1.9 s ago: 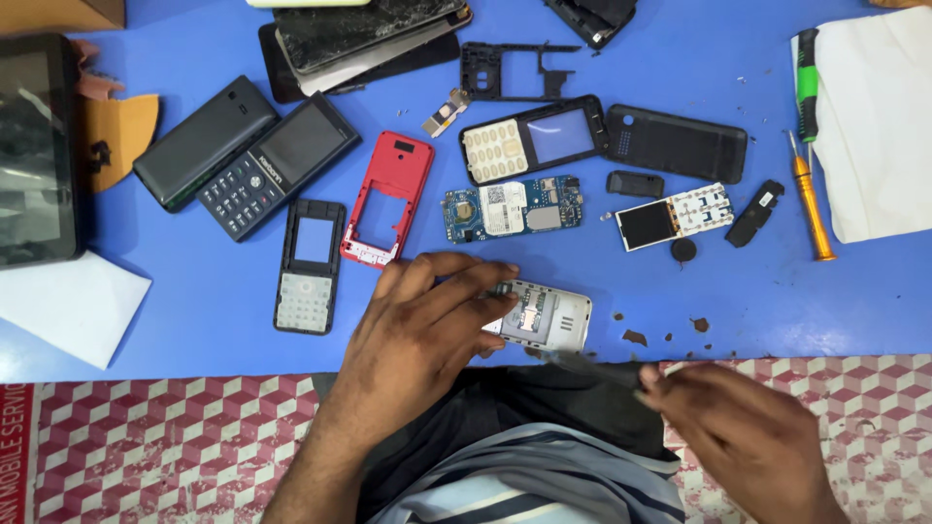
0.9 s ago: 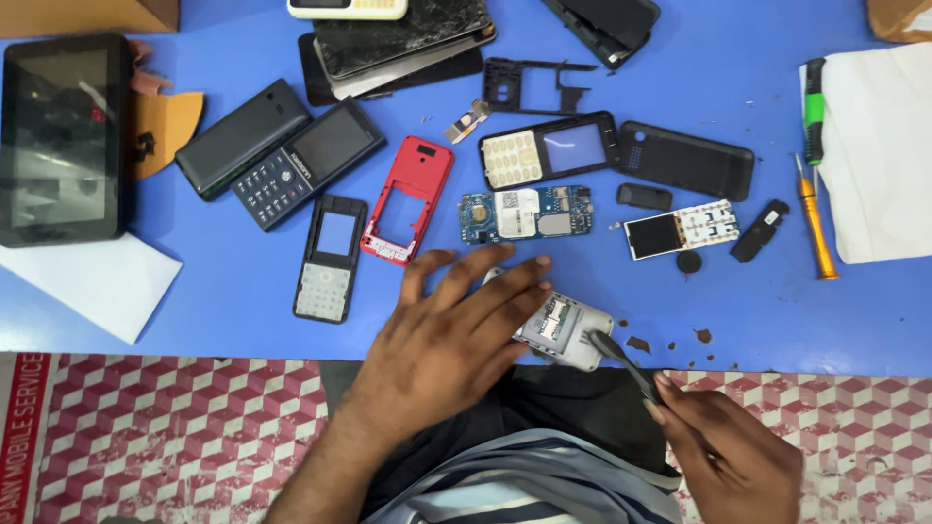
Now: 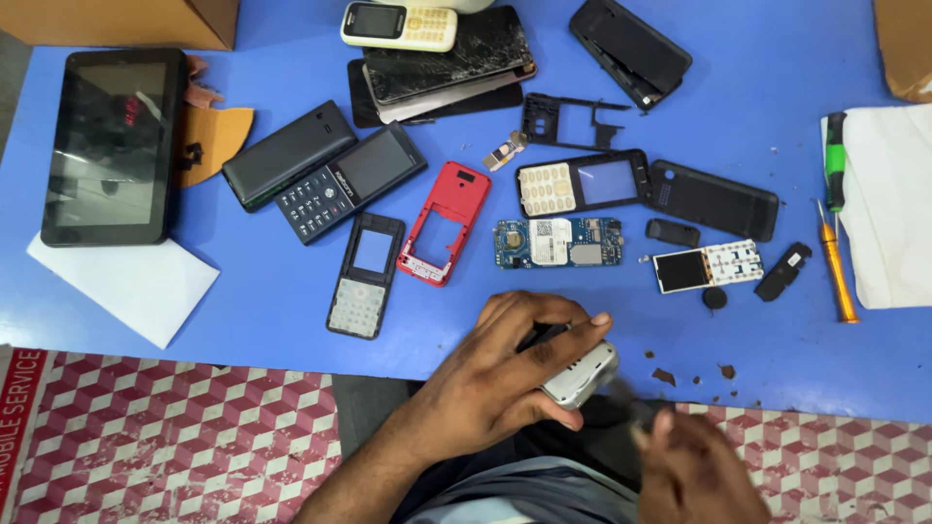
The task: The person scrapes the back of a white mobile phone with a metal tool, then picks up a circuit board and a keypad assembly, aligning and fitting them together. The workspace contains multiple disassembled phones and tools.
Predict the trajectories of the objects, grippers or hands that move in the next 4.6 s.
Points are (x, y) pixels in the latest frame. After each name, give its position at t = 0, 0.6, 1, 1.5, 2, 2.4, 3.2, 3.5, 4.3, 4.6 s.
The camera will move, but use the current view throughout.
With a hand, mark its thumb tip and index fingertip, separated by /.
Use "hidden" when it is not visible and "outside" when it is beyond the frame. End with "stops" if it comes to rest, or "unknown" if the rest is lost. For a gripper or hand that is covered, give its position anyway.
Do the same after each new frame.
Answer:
white mobile phone with open back: (561, 360) (558, 365) (553, 368) (387, 387) (263, 271) (271, 273) (259, 282) (239, 283) stops
black and white toothbrush: (648, 434) (635, 464) (661, 458) (805, 358) (653, 326) (652, 325) (640, 336) (638, 341) (636, 339) (643, 327)
blue circuit board with screen: (558, 242) (558, 242) (558, 242) (558, 242) (558, 242) (558, 242) (558, 242) (558, 242) (550, 242) (523, 277)
left hand: (578, 435)/(604, 325) (567, 434)/(596, 332) (561, 441)/(587, 343) (422, 459)/(395, 367) (323, 300)/(305, 240) (320, 301)/(300, 244) (305, 309)/(273, 249) (421, 327)/(398, 274) (501, 293)/(485, 225) (474, 327)/(452, 257)
right hand: (641, 426)/(644, 414) (646, 434)/(645, 418) (644, 416)/(647, 402) (766, 338)/(773, 325) (642, 333)/(647, 314) (630, 345)/(641, 306) (620, 356)/(647, 307) (618, 362)/(650, 312) (617, 355)/(636, 321) (634, 338)/(651, 313)

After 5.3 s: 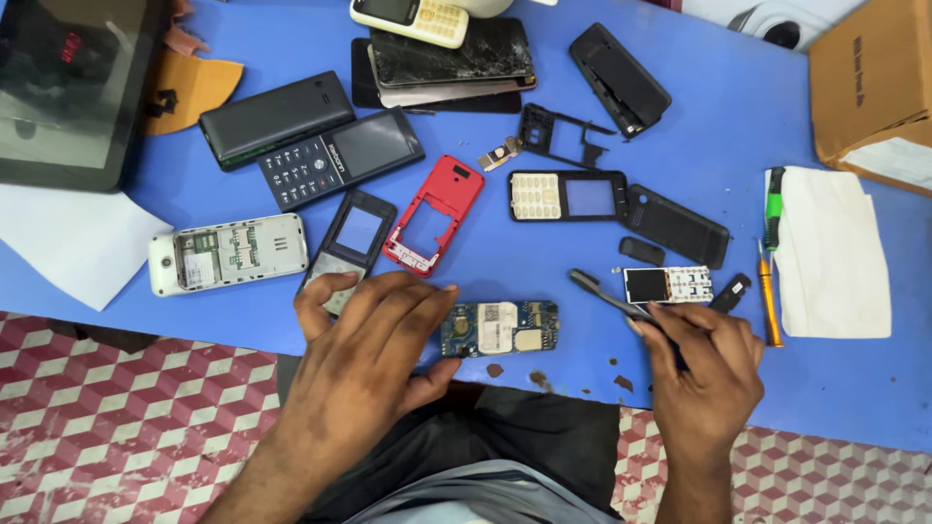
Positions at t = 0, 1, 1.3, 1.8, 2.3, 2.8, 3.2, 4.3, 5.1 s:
blue circuit board with screen: (498, 327) (532, 334) (533, 328) (526, 321) (529, 324) (526, 328) (541, 346) (601, 319) (600, 319)
black phone front housing with cream keypad: (566, 195) (566, 195) (566, 195) (566, 195) (566, 195) (566, 195) (557, 200) (506, 279) (508, 287)
left hand: (455, 371)/(449, 293) (424, 289)/(379, 236) (434, 286)/(387, 236) (441, 289)/(418, 267) (447, 291)/(416, 257) (474, 259)/(502, 216) (506, 246)/(521, 222) (505, 355)/(484, 310) (507, 367)/(481, 302)
right hand: (632, 328)/(658, 306) (556, 387)/(571, 355) (554, 385)/(575, 350) (542, 380)/(572, 352) (528, 414)/(563, 363) (536, 405)/(562, 378) (553, 410)/(576, 386) (649, 353)/(654, 358) (644, 365)/(636, 368)

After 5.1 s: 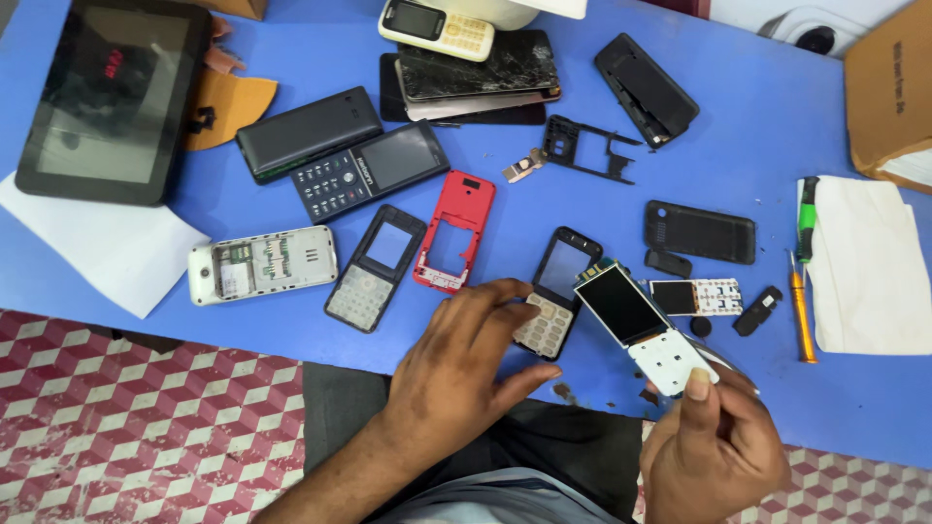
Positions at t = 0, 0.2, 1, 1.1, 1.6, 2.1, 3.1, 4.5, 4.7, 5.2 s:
blue circuit board with screen: (645, 329) (620, 357) (454, 404) (450, 397) (459, 380) (435, 356) (543, 342) (574, 338) (568, 336) (587, 342)
black phone front housing with cream keypad: (555, 294) (563, 302) (563, 302) (563, 302) (563, 302) (524, 278) (583, 334) (567, 325) (550, 327) (566, 339)
left hand: (554, 374)/(529, 308) (539, 364)/(516, 296) (449, 410)/(458, 360) (448, 404)/(456, 356) (450, 389)/(469, 334) (422, 367)/(444, 307) (557, 385)/(515, 281) (592, 373)/(552, 295) (587, 370)/(549, 294) (598, 378)/(571, 302)
right hand: (696, 377)/(686, 381) (675, 418)/(675, 407) (547, 458)/(544, 447) (563, 454)/(561, 428) (550, 361)/(601, 303) (513, 331)/(568, 252) (559, 397)/(569, 364) (552, 411)/(548, 372) (543, 411)/(545, 367) (536, 431)/(564, 347)

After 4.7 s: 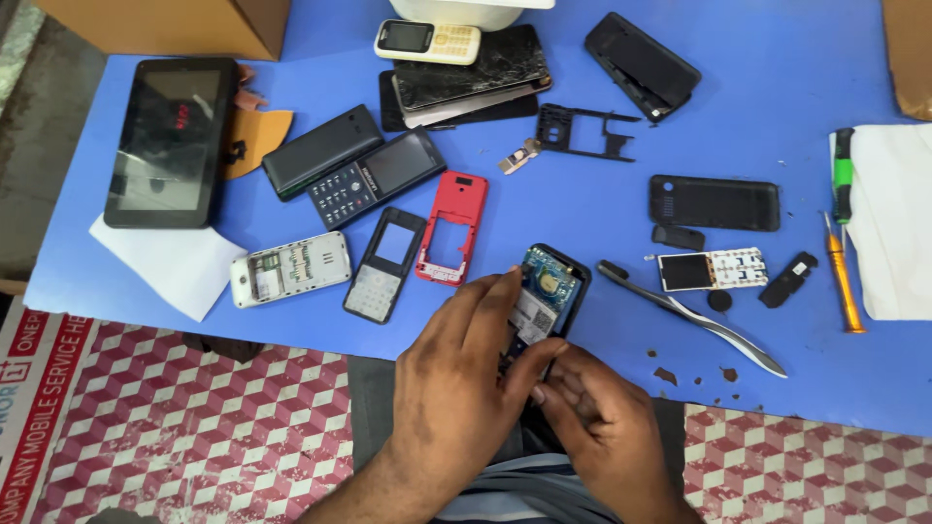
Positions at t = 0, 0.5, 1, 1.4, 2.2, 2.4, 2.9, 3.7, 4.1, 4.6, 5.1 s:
blue circuit board with screen: (534, 311) (559, 317) (568, 325) (556, 351) (560, 347) (561, 339) (561, 344) (570, 368) (570, 365) stops
black phone front housing with cream keypad: (546, 310) (558, 320) (569, 328) (557, 354) (560, 344) (561, 335) (561, 340) (575, 359) stops
left hand: (558, 344)/(512, 271) (575, 353)/(538, 278) (577, 367)/(552, 287) (539, 346)/(531, 294) (544, 341)/(540, 304) (544, 336)/(540, 300) (544, 336)/(539, 296) (540, 369)/(549, 330) (541, 370)/(550, 330) (547, 369)/(551, 328) (549, 369)/(547, 330)
right hand: (546, 394)/(546, 351) (535, 412)/(559, 329) (544, 409)/(548, 354) (555, 403)/(550, 363) (571, 347)/(582, 326) (577, 346)/(583, 319) (583, 336)/(590, 325) (582, 379)/(603, 353) (602, 370)/(601, 350) (599, 368)/(598, 347) (608, 362)/(596, 339)

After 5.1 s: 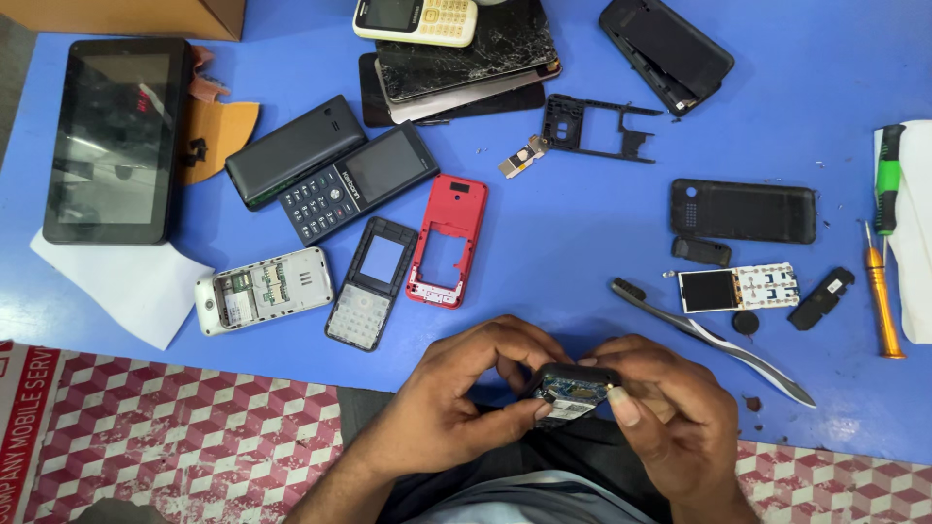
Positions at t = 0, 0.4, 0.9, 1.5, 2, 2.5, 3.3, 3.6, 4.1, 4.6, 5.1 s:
blue circuit board with screen: (569, 397) (571, 397) (573, 395) (575, 399) (576, 395) (575, 385) (585, 387) (576, 358) (588, 334) (585, 333) (579, 336)
black phone front housing with cream keypad: (572, 390) (574, 391) (575, 389) (577, 394) (577, 388) (577, 379) (585, 381) (576, 359) (588, 336) (585, 336) (579, 339)
left hand: (547, 411)/(545, 368) (540, 410)/(541, 363) (540, 412)/(541, 365) (552, 411)/(537, 367) (549, 407)/(551, 360) (550, 402)/(554, 356) (561, 394)/(551, 347) (555, 363)/(540, 295) (542, 381)/(523, 297) (555, 434)/(570, 401) (539, 431)/(547, 411)
right hand: (613, 394)/(600, 366) (622, 395)/(615, 362) (639, 394)/(623, 365) (627, 399)/(612, 363) (624, 399)/(611, 365) (618, 384)/(599, 364) (629, 385)/(605, 365) (643, 372)/(606, 332) (633, 359)/(616, 318) (627, 356)/(607, 314) (620, 360)/(608, 319)

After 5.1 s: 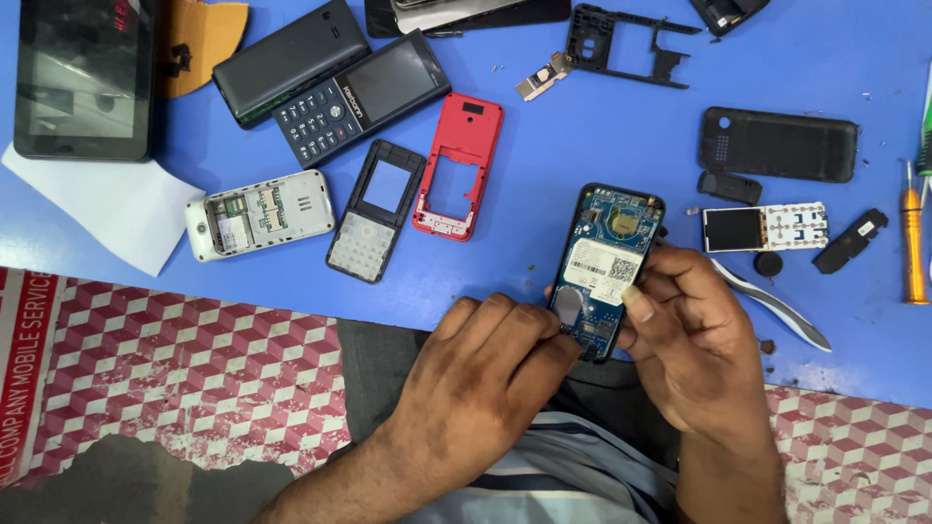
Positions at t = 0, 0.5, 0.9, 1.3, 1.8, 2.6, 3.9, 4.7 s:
blue circuit board with screen: (603, 272) (610, 280) (597, 319) (593, 321) (573, 312) (526, 297) (529, 294) (558, 323)
black phone front housing with cream keypad: (603, 275) (610, 283) (597, 324) (593, 325) (573, 315) (526, 300) (531, 296) (560, 320)
left hand: (556, 369)/(566, 348) (545, 371)/(577, 334) (549, 378)/(574, 338) (545, 352)/(564, 319) (531, 371)/(540, 337) (493, 245)/(549, 190) (500, 246)/(556, 197) (574, 320)/(595, 263)
right hand: (644, 299)/(632, 256) (659, 288)/(640, 250) (653, 312)/(610, 263) (654, 317)/(600, 295) (600, 384)/(600, 320) (568, 387)/(576, 352) (535, 384)/(545, 358) (625, 324)/(627, 286)

